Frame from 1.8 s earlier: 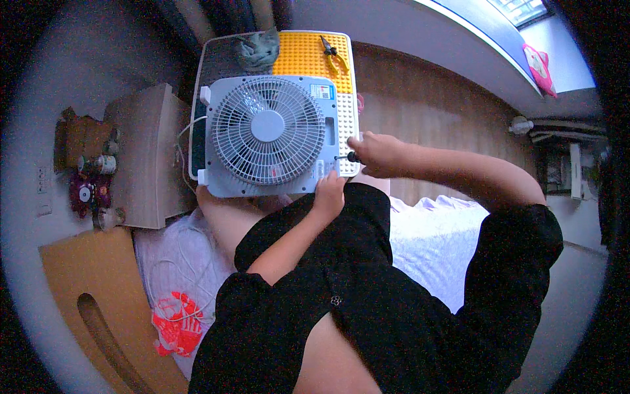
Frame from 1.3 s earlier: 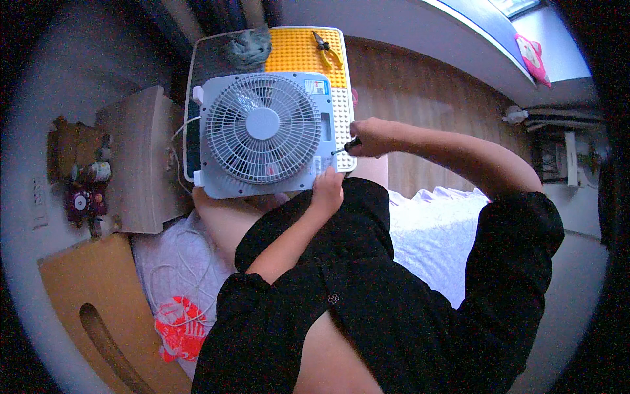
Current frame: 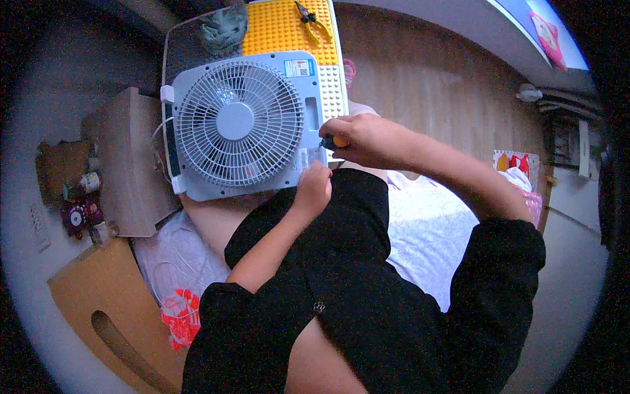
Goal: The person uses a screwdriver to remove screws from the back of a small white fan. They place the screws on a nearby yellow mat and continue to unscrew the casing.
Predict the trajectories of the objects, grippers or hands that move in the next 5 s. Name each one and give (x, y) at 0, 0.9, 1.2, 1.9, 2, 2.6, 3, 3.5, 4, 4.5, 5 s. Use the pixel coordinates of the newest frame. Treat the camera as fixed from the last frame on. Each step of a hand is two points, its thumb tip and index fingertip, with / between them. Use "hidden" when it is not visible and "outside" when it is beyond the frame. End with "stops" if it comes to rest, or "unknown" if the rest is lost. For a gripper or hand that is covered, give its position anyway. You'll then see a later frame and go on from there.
black and orange screwdriver: (332, 142) (362, 162) (376, 154) (361, 152) (359, 152) (335, 139) (338, 135) (325, 141) (326, 148) (334, 145) (332, 142)
left hand: (327, 177)/(328, 174) (326, 179)/(327, 175) (326, 179)/(327, 175) (327, 179)/(328, 174) (327, 179)/(328, 174) (327, 177)/(328, 174) (325, 176)/(330, 171) (328, 174)/(331, 171) (329, 169)/(330, 157) (326, 155)/(322, 138) (324, 154)/(322, 139)
right hand: (335, 155)/(327, 133) (355, 170)/(357, 148) (369, 161)/(374, 139) (355, 161)/(358, 140) (357, 162)/(357, 141) (349, 146)/(342, 137) (341, 136)/(352, 127) (346, 145)/(333, 134) (337, 154)/(326, 136) (350, 155)/(345, 137) (341, 150)/(344, 137)

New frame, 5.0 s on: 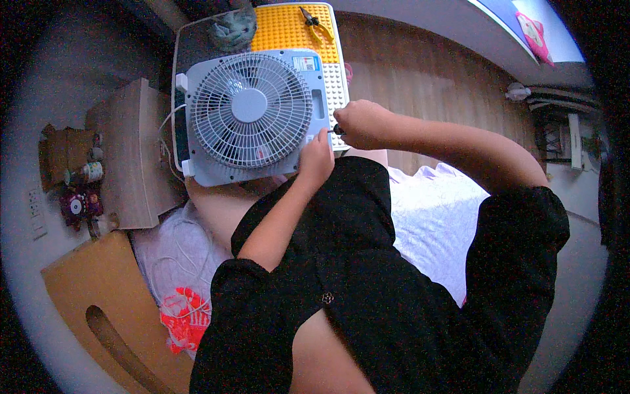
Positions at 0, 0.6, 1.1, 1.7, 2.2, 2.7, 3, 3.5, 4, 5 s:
black and orange screwdriver: (339, 129) (340, 129) (357, 184) (354, 222) (353, 223) (351, 222) (345, 213) (342, 194) (329, 182) (312, 168)
small metal screw: hidden hidden hidden (282, 195) (283, 198) (285, 198) (292, 188) (299, 173) (297, 166) hidden
left hand: (327, 145)/(326, 131) (305, 164)/(310, 172) (293, 190)/(297, 180) (281, 195)/(282, 182) (280, 199)/(282, 186) (284, 198)/(285, 188) (293, 190)/(295, 182) (297, 176)/(296, 171) (299, 169)/(297, 163) (294, 171)/(289, 167)
right hand: (346, 135)/(349, 124) (351, 128)/(352, 121) (371, 198)/(371, 177) (371, 240)/(372, 217) (369, 240)/(369, 220) (368, 241)/(367, 217) (367, 233)/(362, 213) (358, 210)/(351, 193) (340, 191)/(333, 177) (322, 176)/(315, 163)

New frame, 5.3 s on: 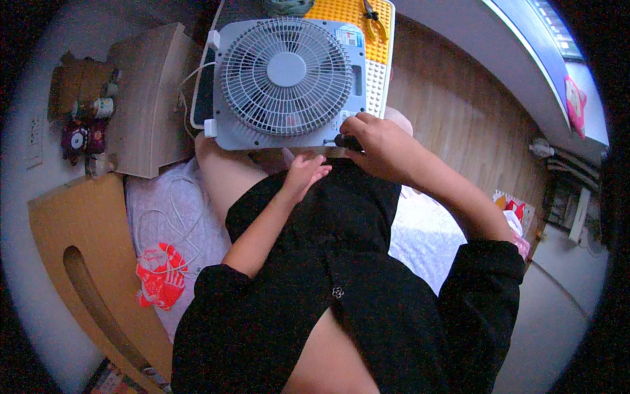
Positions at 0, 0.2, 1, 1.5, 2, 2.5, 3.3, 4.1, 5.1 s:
black and orange screwdriver: (345, 141) (345, 139) (343, 135) (339, 129) (342, 126) (344, 119) (341, 131) (349, 137) (343, 132)
left hand: (321, 157)/(319, 155) (321, 151)/(320, 144) (328, 146)/(322, 137) (328, 144)/(323, 136) (329, 143)/(324, 134) (329, 142)/(324, 134) (319, 137)/(321, 131) (334, 138)/(334, 132) (334, 134)/(336, 128)
right hand: (349, 151)/(348, 133) (346, 149)/(352, 132) (355, 146)/(360, 129) (338, 133)/(332, 111) (350, 139)/(359, 117) (342, 123)/(348, 99) (353, 138)/(356, 129) (368, 145)/(355, 118) (359, 142)/(355, 130)

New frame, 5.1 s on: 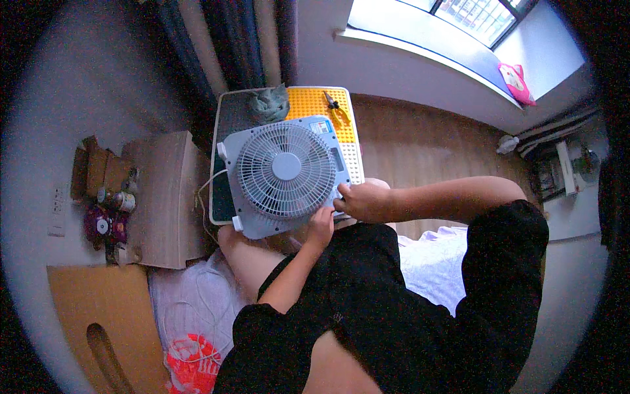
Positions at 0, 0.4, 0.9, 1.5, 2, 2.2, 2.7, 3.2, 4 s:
black and orange screwdriver: (340, 206) (342, 207) (341, 210) (346, 208) (337, 215) (344, 206) (341, 213) (432, 218) hidden
left hand: (331, 214)/(331, 209) (332, 214)/(332, 208) (331, 214)/(331, 209) (333, 213)/(333, 207) (332, 215)/(332, 208) (332, 213)/(332, 206) (332, 217)/(332, 210) (327, 241)/(333, 233) (309, 233)/(306, 229)
right hand: (353, 210)/(348, 202) (349, 216)/(345, 202) (349, 217)/(347, 203) (348, 213)/(353, 202) (347, 215)/(347, 206) (348, 210)/(352, 199) (358, 212)/(356, 206) (431, 223)/(430, 229) (434, 223)/(434, 220)

